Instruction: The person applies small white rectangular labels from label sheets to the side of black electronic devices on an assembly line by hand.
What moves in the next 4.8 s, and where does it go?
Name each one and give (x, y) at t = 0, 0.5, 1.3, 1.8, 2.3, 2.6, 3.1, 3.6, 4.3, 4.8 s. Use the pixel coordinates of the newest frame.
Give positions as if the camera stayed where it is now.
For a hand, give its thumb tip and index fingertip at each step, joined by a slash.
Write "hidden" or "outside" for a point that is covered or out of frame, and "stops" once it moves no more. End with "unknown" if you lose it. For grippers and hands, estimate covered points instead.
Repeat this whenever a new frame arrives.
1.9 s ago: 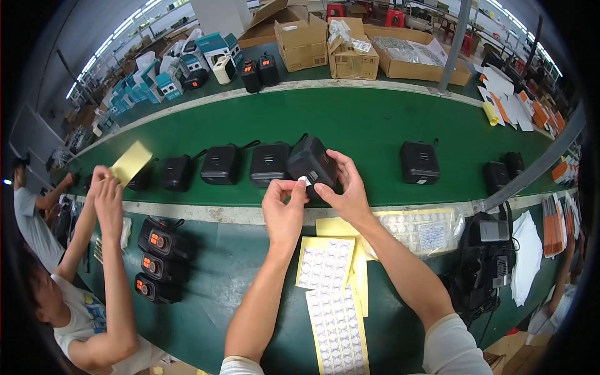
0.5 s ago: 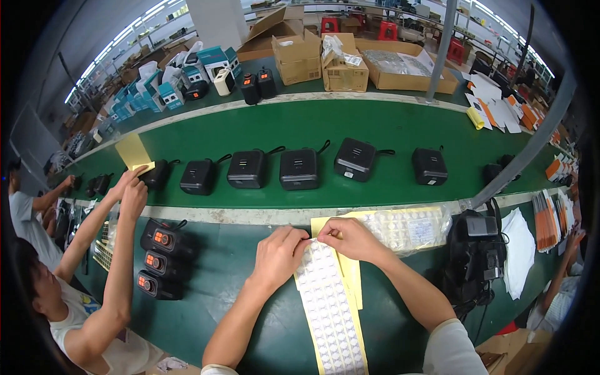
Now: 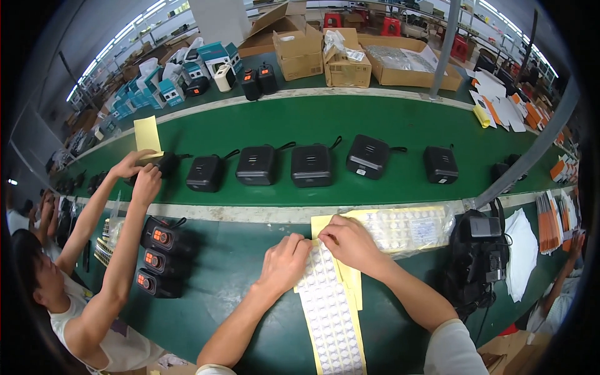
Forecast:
black device with strap: (310, 165) (320, 165) (336, 163) (349, 165) (442, 170) stops
black device with strap: (256, 165) (256, 165) (256, 165) (256, 165) (256, 165) (256, 165) (325, 161) (335, 162) (347, 161) (360, 163)
short yellow label sheet: (317, 262) (322, 266) (322, 266) (322, 266) (344, 276) (351, 280) (347, 282) (338, 285) stops
small white label: (316, 242) (312, 191) (331, 177) (346, 180) hidden hidden hidden hidden hidden hidden
small white label: hidden hidden hidden hidden hidden hidden hidden (329, 206) (342, 178) (354, 180)
left hand: (308, 247)/(305, 244) (306, 194)/(305, 199) (323, 181)/(323, 185) (331, 183)/(321, 187) (355, 264)/(357, 255) (351, 262)/(353, 253) (347, 272)/(353, 260) (322, 215)/(321, 216) (333, 182)/(333, 187) (348, 183)/(338, 189)
right hand: (325, 237)/(325, 233) (326, 179)/(322, 149) (338, 176)/(337, 151) (350, 179)/(346, 151) (344, 172)/(337, 153) (341, 170)/(335, 157) (329, 166)/(326, 149) (333, 177)/(327, 145) (337, 174)/(337, 151) (349, 176)/(347, 153)

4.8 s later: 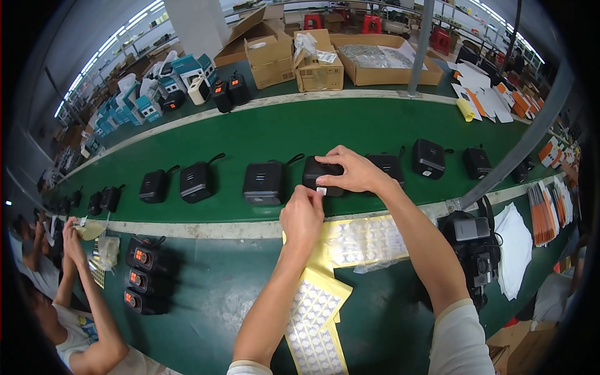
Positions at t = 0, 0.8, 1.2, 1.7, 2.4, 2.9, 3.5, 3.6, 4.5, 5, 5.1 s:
black device with strap: (323, 175) (447, 184) stops
black device with strap: (263, 183) (263, 183) (263, 183) (263, 183) (298, 182) (307, 180) (323, 183) (326, 188) (350, 185) stops
black device with strap: (196, 182) (196, 182) (196, 182) (196, 182) (196, 182) (196, 182) (196, 182) (196, 182) (278, 174) (277, 181) (279, 181)
short yellow label sheet: (321, 299) (301, 278) (298, 284) (298, 282) (310, 285) (310, 285) (310, 285) (310, 285) (321, 292) stops
small white label: (322, 191) (414, 197) stops
small white label: hidden hidden hidden (256, 274) (286, 199) (300, 197) (319, 203) (395, 211) stops
small white label: hidden hidden hidden hidden hidden hidden hidden hidden hidden (268, 222) (270, 207)
left hand: (321, 192)/(311, 199) (285, 265)/(278, 264) (275, 270)/(271, 266) (269, 265)/(268, 264) (294, 198)/(293, 199) (303, 195)/(302, 198) (307, 199)/(296, 196) (294, 208)/(285, 205) (311, 279)/(316, 270) (277, 219)/(275, 223) (279, 208)/(278, 212)
right hand: (321, 185)/(319, 160) (294, 271)/(298, 256) (286, 270)/(290, 263) (287, 259)/(292, 257) (308, 191)/(303, 162) (315, 189)/(310, 161) (329, 197)/(323, 165) (330, 205)/(325, 171) (294, 186)/(285, 152) (285, 190)/(288, 161) (287, 188)/(290, 161)

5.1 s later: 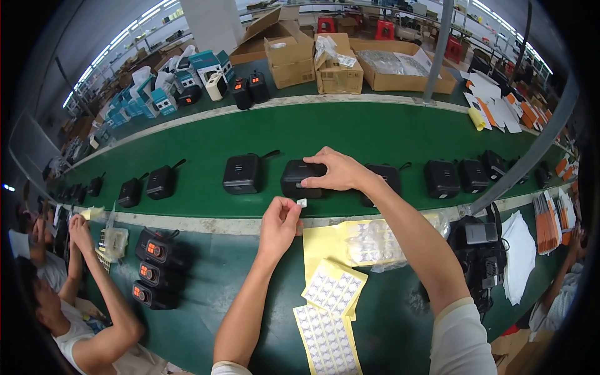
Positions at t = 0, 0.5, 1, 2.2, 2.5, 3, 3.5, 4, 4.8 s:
black device with strap: (303, 178) (316, 177) (332, 180) (346, 195) stops
black device with strap: (242, 173) (242, 173) (242, 173) (242, 173) (242, 173) (242, 173) (312, 169) (300, 176) (318, 176)
short yellow label sheet: (334, 288) (334, 288) (334, 288) (296, 284) (292, 282) (294, 273) (299, 263) (299, 263) (328, 270)
small white label: (301, 202) (313, 191) (328, 196) (347, 215) stops
small white label: hidden hidden hidden hidden hidden hidden (291, 204) (298, 191) (319, 197)
left hand: (298, 206)/(297, 210) (306, 194)/(305, 199) (316, 196)/(307, 203) (286, 262)/(280, 260) (282, 260)/(276, 258) (280, 263)/(276, 261) (287, 202)/(287, 207) (296, 191)/(296, 195) (328, 244)/(326, 238)
right hand: (306, 187)/(309, 161) (316, 184)/(319, 160) (333, 190)/(330, 160) (292, 260)/(295, 254) (289, 256)/(296, 256) (294, 250)/(300, 242) (322, 184)/(314, 151) (309, 185)/(307, 159) (319, 184)/(316, 158)

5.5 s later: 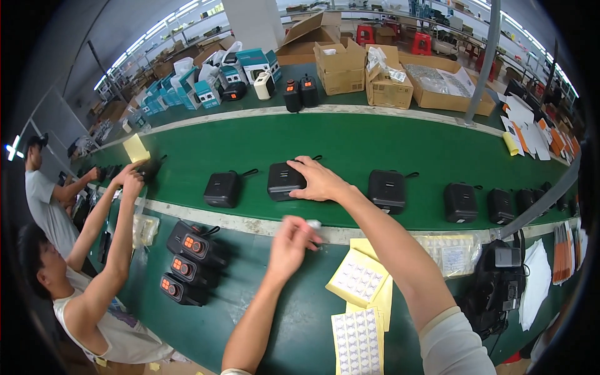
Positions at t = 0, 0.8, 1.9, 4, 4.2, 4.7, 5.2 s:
black device with strap: (287, 181) (303, 184) (364, 208) stops
black device with strap: (222, 188) (222, 188) (222, 188) (282, 193) (281, 194) (289, 196) (298, 209)
short yellow label sheet: (357, 277) (357, 277) (351, 274) (329, 288) stops
small white label: (314, 224) (302, 198) hidden hidden hidden hidden hidden
small white label: hidden hidden hidden (276, 212) (278, 209) (289, 208) (302, 220)
left hand: (309, 226)/(308, 228) (300, 198)/(301, 202) (334, 259)/(330, 254) (280, 211)/(282, 213) (285, 205)/(286, 206) (293, 202)/(295, 204) (304, 207)/(293, 211)
right hand: (291, 195)/(290, 161) (311, 190)/(314, 165) (326, 235)/(326, 214) (297, 201)/(297, 173) (298, 201)/(299, 173) (307, 201)/(309, 174) (324, 208)/(322, 177)

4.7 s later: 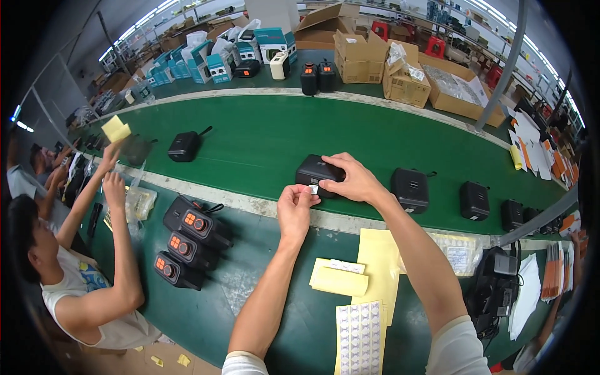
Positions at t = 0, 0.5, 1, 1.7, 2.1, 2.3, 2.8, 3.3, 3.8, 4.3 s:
black device with strap: (319, 175) (332, 188) (346, 237) stops
short yellow label sheet: (339, 277) (339, 277) (352, 290) (348, 283) (347, 279) (346, 278) (341, 276) (344, 280) (345, 277) (346, 273)
long yellow label sheet: (359, 338) (359, 338) (359, 338) (359, 338) (360, 345) (358, 347) (472, 252) (537, 136) (513, 154) (528, 126)
small white label: (313, 189) (328, 202) (341, 256) stops
left hand: (307, 185)/(308, 188) (317, 191)/(305, 195) (358, 282)/(364, 259) (347, 266)/(352, 257) (344, 261)/(346, 254) (340, 260)/(341, 253) (336, 260)/(338, 253) (337, 265)/(340, 256) (334, 271)/(340, 257) (332, 268)/(337, 255)
right hand: (321, 186)/(325, 159) (338, 195)/(338, 163) (385, 252)/(390, 226) (364, 323)/(366, 288) (366, 321)/(376, 295) (371, 321)/(378, 311) (520, 251)/(511, 253) (537, 147)/(538, 135) (511, 158)/(513, 151) (525, 138)/(527, 136)

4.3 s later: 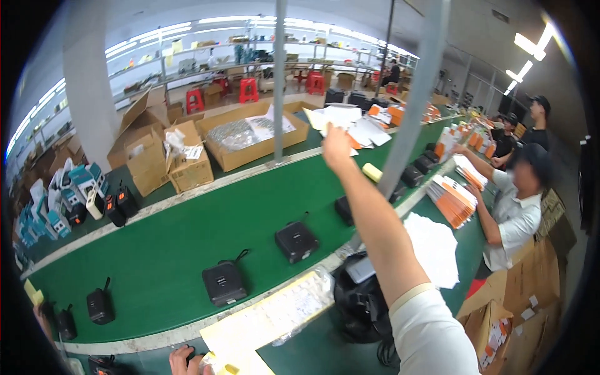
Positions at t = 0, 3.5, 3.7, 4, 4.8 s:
short yellow label sheet: (219, 366) (203, 354) (198, 362) (204, 360) (211, 359)
left hand: (205, 368)/(200, 357) (184, 353)/(181, 351) (178, 360)/(175, 359) (185, 359)/(182, 356) (188, 360)/(187, 362)

